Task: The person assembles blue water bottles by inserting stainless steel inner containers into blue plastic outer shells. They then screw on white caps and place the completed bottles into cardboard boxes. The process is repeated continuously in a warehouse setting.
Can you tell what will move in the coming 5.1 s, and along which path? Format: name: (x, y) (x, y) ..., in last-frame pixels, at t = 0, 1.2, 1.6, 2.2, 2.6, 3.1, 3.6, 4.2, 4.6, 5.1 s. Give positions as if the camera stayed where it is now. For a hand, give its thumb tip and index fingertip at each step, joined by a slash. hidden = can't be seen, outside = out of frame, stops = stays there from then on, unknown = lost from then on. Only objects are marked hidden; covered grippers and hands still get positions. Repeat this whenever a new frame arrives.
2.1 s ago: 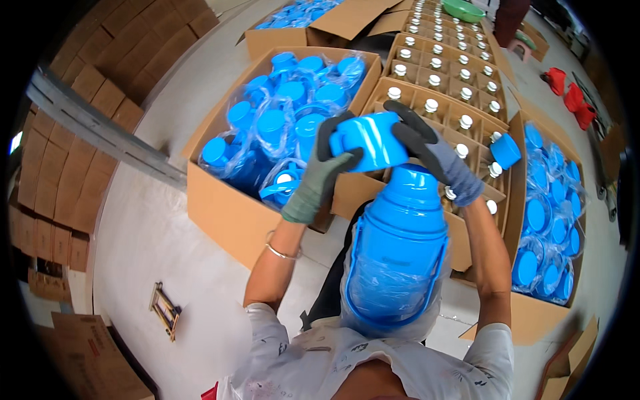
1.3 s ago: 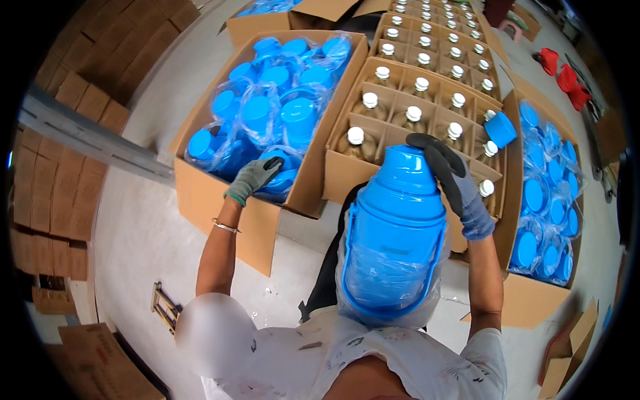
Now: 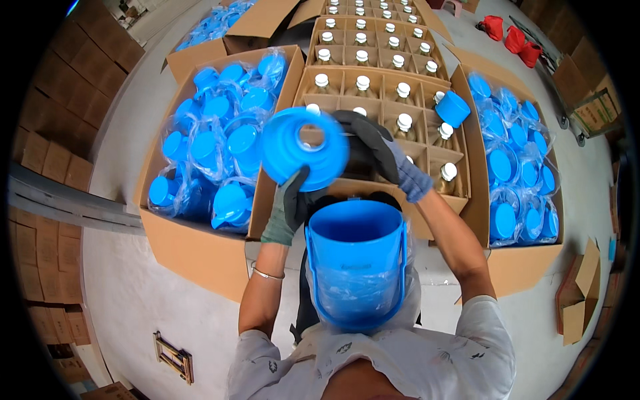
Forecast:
blue thermos shell in plastic wrap: (357, 268) (357, 268) (357, 268) (357, 268) (359, 276) (365, 312) (377, 276) (388, 279) (375, 284) (393, 273)
blue funnel-shaped thermos top: (304, 149) (229, 194) (284, 145) (351, 188) (358, 198) (381, 252) (414, 199) (426, 209) (420, 207) (418, 207)
silver thermos liner with white cap: hidden (368, 108) (350, 177) (352, 172) (354, 168) (393, 227) (426, 161) (444, 168) (441, 168) (430, 172)
left hand: (302, 177)/(303, 164) (245, 205)/(256, 190) (278, 164)/(282, 155) (312, 199)/(317, 172) (346, 215)/(332, 178) (359, 232)/(362, 204) (348, 247)/(353, 228) (383, 283)/(391, 259) (372, 279)/(379, 255) (394, 285)/(396, 252)
right hand: (356, 127)/(339, 117) (403, 12)/outside (347, 120)/(341, 104) (362, 168)/(352, 153) (375, 178)/(356, 159) (416, 313)/(432, 197) (413, 181)/(413, 163) (420, 188)/(414, 159) (428, 190)/(413, 156) (413, 180)/(410, 164)

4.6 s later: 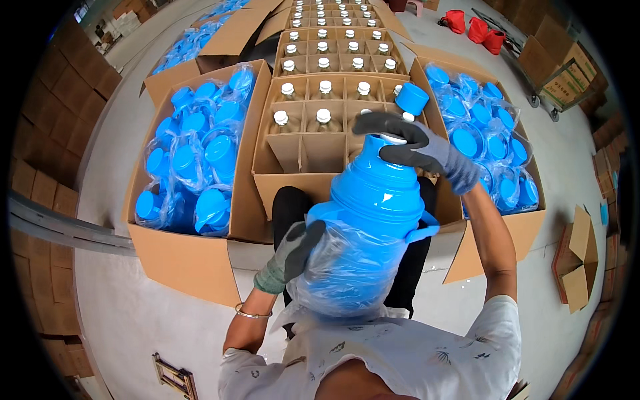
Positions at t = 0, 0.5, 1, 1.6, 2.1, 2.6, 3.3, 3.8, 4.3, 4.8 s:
blue thermos shell in plastic wrap: (352, 262) (370, 253) (371, 258) (372, 259) (367, 261) (363, 271) (342, 212) (335, 233) (354, 224) (334, 212)
blue funnel-shaped thermos top: (380, 180) (384, 185) (388, 187) (384, 191) (382, 190) (359, 199) hidden hidden (272, 260) (270, 267)
silver thermos liner with white cap: (392, 140) (388, 149) hidden hidden (386, 153) (364, 159) hidden hidden hidden hidden
left hand: (343, 248)/(349, 230) (369, 259)/(367, 228) (368, 265)/(368, 236) (382, 289)/(369, 241) (347, 293)/(346, 231) (386, 225)/(416, 228) (251, 199)/(254, 188) (291, 210)/(295, 199) (293, 225)/(270, 201) (265, 222)/(258, 210)
right hand: (379, 157)/(363, 133) (370, 157)/(367, 146) (383, 164)/(371, 142) (374, 172)/(360, 155) (368, 168)/(352, 150) (346, 167)/(345, 151) (407, 193)/(388, 176) (399, 219)/(393, 187) (451, 180)/(447, 174) (435, 124)/(433, 109)

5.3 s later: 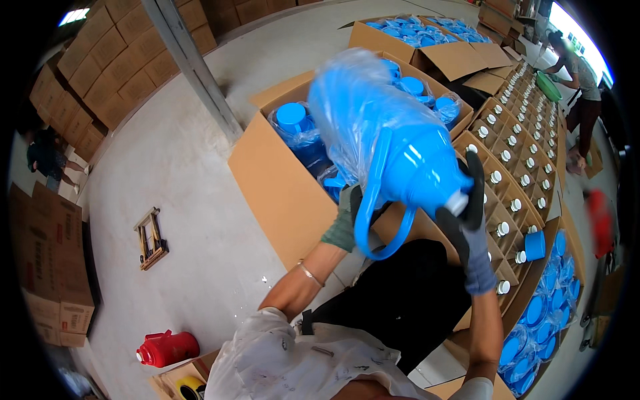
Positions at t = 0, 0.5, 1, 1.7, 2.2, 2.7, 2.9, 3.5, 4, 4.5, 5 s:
blue thermos shell in plastic wrap: (368, 120) (349, 128) (320, 162) (329, 165) stops
blue funnel-shaped thermos top: (428, 172) (383, 100) (316, 147) (329, 152) stops
silver thermos liner with white cap: (455, 203) (369, 161) (316, 140) (327, 148) stops
blue plastic cup lid: (292, 117) (292, 117) (292, 117) (292, 117) (377, 8) (527, 188) (541, 256) (493, 241) (475, 226) (497, 251) (484, 236)
blue thermos shell in plastic wrap: (308, 146) (308, 146) (308, 146) (308, 146) (428, 57) (445, 276) (460, 326) (425, 318) (411, 308) (401, 317) (404, 312)
blue funnel-shaped thermos top: hidden hidden hidden hidden hidden (496, 242) (508, 290) (472, 286) (453, 268) (458, 282) (466, 267)
left hand: (368, 183)/(381, 177) (370, 147)/(399, 141) (331, 152)/(338, 146) (332, 127)/(317, 107) outside (566, 161)/(584, 161) (559, 221)/(570, 189) (528, 185)/(529, 193) (510, 220)/(515, 212) (494, 254)/(510, 228) (479, 239)/(488, 207)
right hand: (438, 204)/(472, 156) (382, 82)/(397, 62) (361, 132)/(354, 107) (383, 168)/(384, 149) (400, 152)/(433, 105) (438, 317)/(474, 272) (463, 330)/(481, 298) (506, 253)/(519, 227) (493, 232)/(500, 208) (481, 257)/(480, 244) (500, 239)/(502, 215)

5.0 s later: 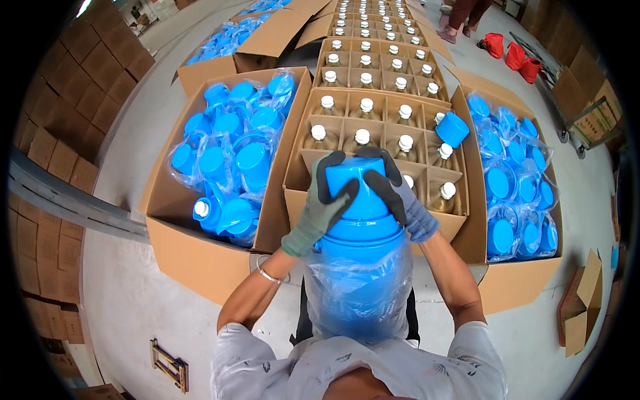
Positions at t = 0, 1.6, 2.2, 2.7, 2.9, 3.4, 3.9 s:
blue plastic cup lid: (357, 186) (202, 207) stops
blue funnel-shaped thermos top: (360, 228) (363, 213) (371, 207) (360, 208) (362, 205) (359, 187) (299, 178)
left hand: (359, 189)/(344, 155) (342, 204)/(340, 175) (331, 178)/(332, 167) (328, 216)/(329, 189) (264, 215)/(249, 187) (341, 187)/(337, 157) (296, 192)/(299, 190)
right hand: (374, 177)/(367, 149) (370, 190)/(360, 164) (392, 178)/(395, 150) (377, 188)/(368, 170) (411, 159)/(391, 150) (370, 170)/(359, 157) (359, 148)/(362, 129)

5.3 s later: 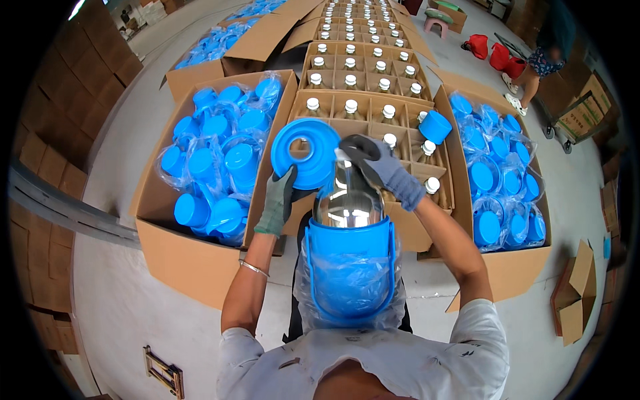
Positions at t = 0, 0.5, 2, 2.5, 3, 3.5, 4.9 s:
blue thermos shell in plastic wrap: (350, 272) (350, 272) (346, 278) (346, 277) (340, 289) (352, 286) (383, 284)
blue funnel-shaped thermos top: (306, 154) (351, 186) (352, 206) (352, 206) (339, 215) (382, 218) (419, 226)
silver thermos liner with white cap: (348, 195) (351, 223) (345, 175) (348, 176) (336, 179) hidden hidden
left hand: (294, 166)/(297, 160) (318, 181)/(323, 170) (323, 212)/(327, 191) (338, 209)/(330, 182) (322, 215)/(322, 194) (319, 250)/(333, 232) (386, 293)/(395, 281)
right hand: (345, 157)/(343, 141) (365, 159)/(358, 152) (364, 174)/(352, 161) (362, 186)/(347, 173) (366, 213)/(367, 160) (373, 170)/(387, 171) (419, 191)/(416, 182)

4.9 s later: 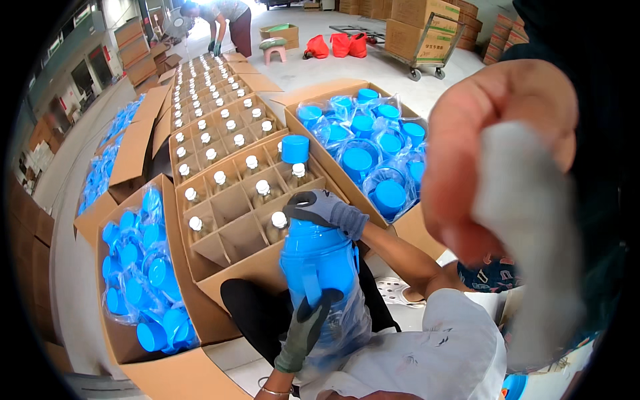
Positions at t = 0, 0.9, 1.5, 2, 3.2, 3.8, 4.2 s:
blue thermos shell in plastic wrap: (328, 305) (324, 309) (322, 312) (318, 322) (327, 313) (318, 335) (309, 317)
blue funnel-shaped thermos top: (315, 243) (310, 241) (306, 240) (298, 249) (308, 253) (289, 272) (205, 283)
silver thermos liner with white cap: hidden hidden (295, 205) (284, 213) hidden (271, 234) hidden
left hand: (326, 312)/(327, 298) (319, 303)/(324, 295) (302, 317)/(299, 299) (316, 316)/(323, 310) (369, 338)/(350, 297) (343, 323)/(362, 302) (253, 297)/(251, 265)
right hand: (291, 217)/(289, 211) (289, 215)/(290, 211) (289, 215)/(270, 208) (279, 230)/(267, 216) (278, 232)/(275, 219) (272, 263)/(251, 248) (294, 220)/(284, 189)

